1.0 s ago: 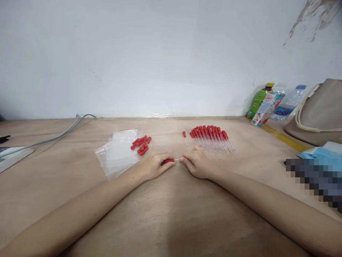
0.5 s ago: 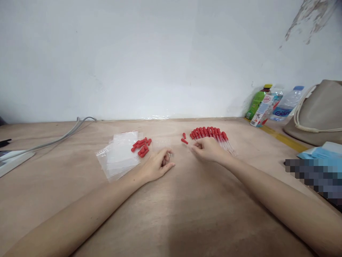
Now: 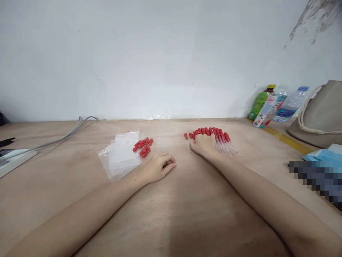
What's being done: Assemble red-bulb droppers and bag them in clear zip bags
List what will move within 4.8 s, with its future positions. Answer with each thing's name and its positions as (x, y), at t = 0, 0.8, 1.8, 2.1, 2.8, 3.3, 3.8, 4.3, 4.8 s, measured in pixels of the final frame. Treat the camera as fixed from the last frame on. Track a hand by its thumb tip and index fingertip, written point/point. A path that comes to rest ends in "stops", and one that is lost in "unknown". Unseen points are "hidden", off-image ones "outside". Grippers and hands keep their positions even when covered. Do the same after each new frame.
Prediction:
red rubber bulb: hidden hidden (168, 152) (171, 156) (173, 162) (172, 162) (171, 162) (170, 161) (194, 135)
clear dropper tube: hidden (170, 151) (187, 153) (183, 157) (183, 162) (183, 162) (183, 162) (181, 161) (198, 140)
left hand: (175, 165)/(175, 166) (154, 145)/(149, 145) (167, 154)/(167, 153) (172, 159)/(171, 158) (174, 163)/(178, 162) (176, 164)/(177, 162) (176, 165)/(177, 163) (175, 164)/(176, 161) (173, 163)/(176, 156)
right hand: (192, 138)/(196, 144) (173, 145)/(176, 146) (190, 156)/(189, 157) (188, 159)/(187, 159) (186, 162)/(182, 162) (188, 163)/(185, 159) (189, 161)/(187, 164) (184, 161)/(187, 167) (197, 139)/(200, 146)

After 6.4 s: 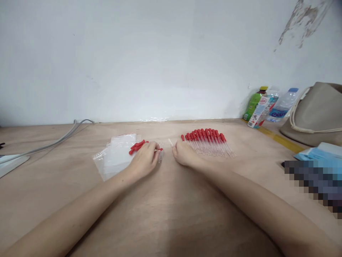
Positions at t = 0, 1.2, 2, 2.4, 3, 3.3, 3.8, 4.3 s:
red rubber bulb: (159, 150) (169, 164) (167, 167) (165, 165) (165, 164) (176, 152) (190, 136) hidden
clear dropper tube: (172, 145) (179, 164) (176, 165) (177, 164) (176, 164) (186, 156) (193, 142) hidden
left hand: (158, 151)/(159, 151) (171, 167)/(174, 166) (172, 168)/(172, 168) (172, 167)/(172, 165) (171, 167)/(172, 167) (171, 165)/(171, 154) (170, 167)/(171, 163) (165, 158)/(164, 160)
right hand: (174, 148)/(176, 148) (185, 163)/(183, 164) (180, 165)/(181, 172) (180, 165)/(180, 167) (179, 163)/(181, 171) (190, 158)/(189, 161) (194, 140)/(196, 145) (171, 146)/(175, 150)

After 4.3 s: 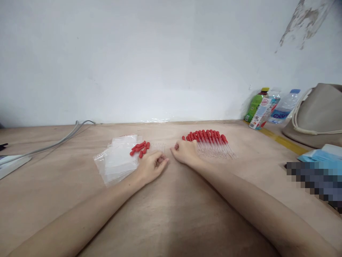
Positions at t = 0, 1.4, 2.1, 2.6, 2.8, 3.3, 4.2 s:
red rubber bulb: hidden (168, 161) (168, 162) (168, 166) (167, 164) (167, 168) (186, 135)
clear dropper tube: hidden (182, 159) (179, 162) (180, 164) (180, 164) (178, 167) (191, 140)
left hand: (166, 159)/(165, 161) (168, 164)/(170, 163) (171, 163)/(173, 164) (173, 168)/(174, 168) (173, 168)/(173, 167) (173, 169)/(174, 170) (171, 168)/(171, 168)
right hand: (173, 147)/(176, 151) (189, 161)/(188, 161) (184, 164)/(183, 166) (185, 164)/(181, 165) (186, 163)/(184, 165) (182, 166)/(184, 172) (192, 140)/(195, 147)

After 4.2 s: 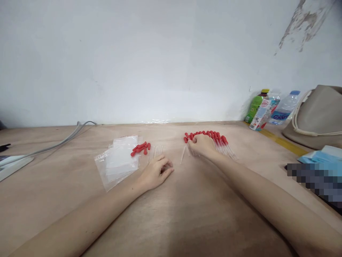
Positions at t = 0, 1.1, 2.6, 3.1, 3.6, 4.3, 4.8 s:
red rubber bulb: hidden (145, 148) (171, 166) (171, 167) (170, 168) (178, 147) (183, 139)
clear dropper tube: (183, 154) (186, 157) (182, 166) (182, 167) (182, 167) (188, 154) (187, 145)
left hand: (172, 168)/(172, 169) (147, 150)/(145, 151) (173, 166)/(176, 167) (175, 169)/(176, 169) (175, 171)/(175, 170) (172, 165)/(171, 154) (171, 167)/(173, 164)
right hand: (192, 141)/(195, 148) (192, 159)/(193, 161) (186, 166)/(182, 168) (187, 168)/(183, 166) (186, 167)/(186, 171) (190, 155)/(191, 160) (186, 145)/(189, 149)

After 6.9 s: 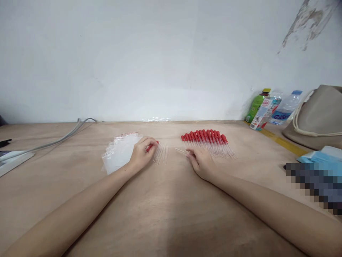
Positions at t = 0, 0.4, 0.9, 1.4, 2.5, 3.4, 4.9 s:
red rubber bulb: (151, 146) (166, 158) (168, 162) (168, 166) (165, 165) (185, 135) hidden
clear dropper tube: (182, 151) (180, 156) (179, 162) (179, 165) (178, 164) (190, 141) hidden
left hand: (156, 145)/(157, 146) (171, 161)/(170, 158) (171, 164)/(172, 163) (174, 170)/(174, 169) (173, 167)/(174, 166) (171, 165)/(168, 156) (160, 142)/(156, 141)
right hand: (189, 155)/(186, 153) (188, 159)/(184, 159) (186, 164)/(182, 164) (186, 164)/(182, 166) (182, 163)/(185, 171) (190, 141)/(193, 150) (172, 145)/(176, 150)

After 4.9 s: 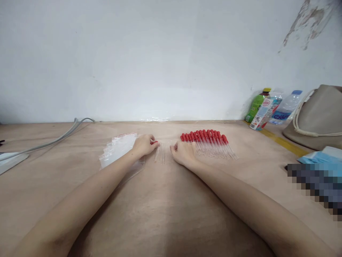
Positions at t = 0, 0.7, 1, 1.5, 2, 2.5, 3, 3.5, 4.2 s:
red rubber bulb: (153, 142) (163, 153) (166, 157) (166, 160) (168, 166) (167, 169) (167, 167) (188, 135) hidden
clear dropper tube: (172, 150) (183, 152) (179, 157) (177, 162) (178, 165) (177, 168) (175, 167) (192, 141) hidden
left hand: (159, 143)/(155, 142) (162, 157)/(167, 151) (165, 160)/(171, 156) (169, 161)/(171, 161) (171, 167)/(173, 169) (172, 170)/(174, 170) (171, 169)/(173, 167) (168, 166)/(172, 155) (152, 144)/(150, 144)
right hand: (172, 146)/(175, 151) (188, 156)/(187, 157) (185, 161)/(184, 161) (181, 165)/(181, 167) (184, 164)/(181, 167) (181, 167)/(185, 173) (178, 166)/(181, 173) (193, 139)/(195, 147) (169, 148)/(174, 149)

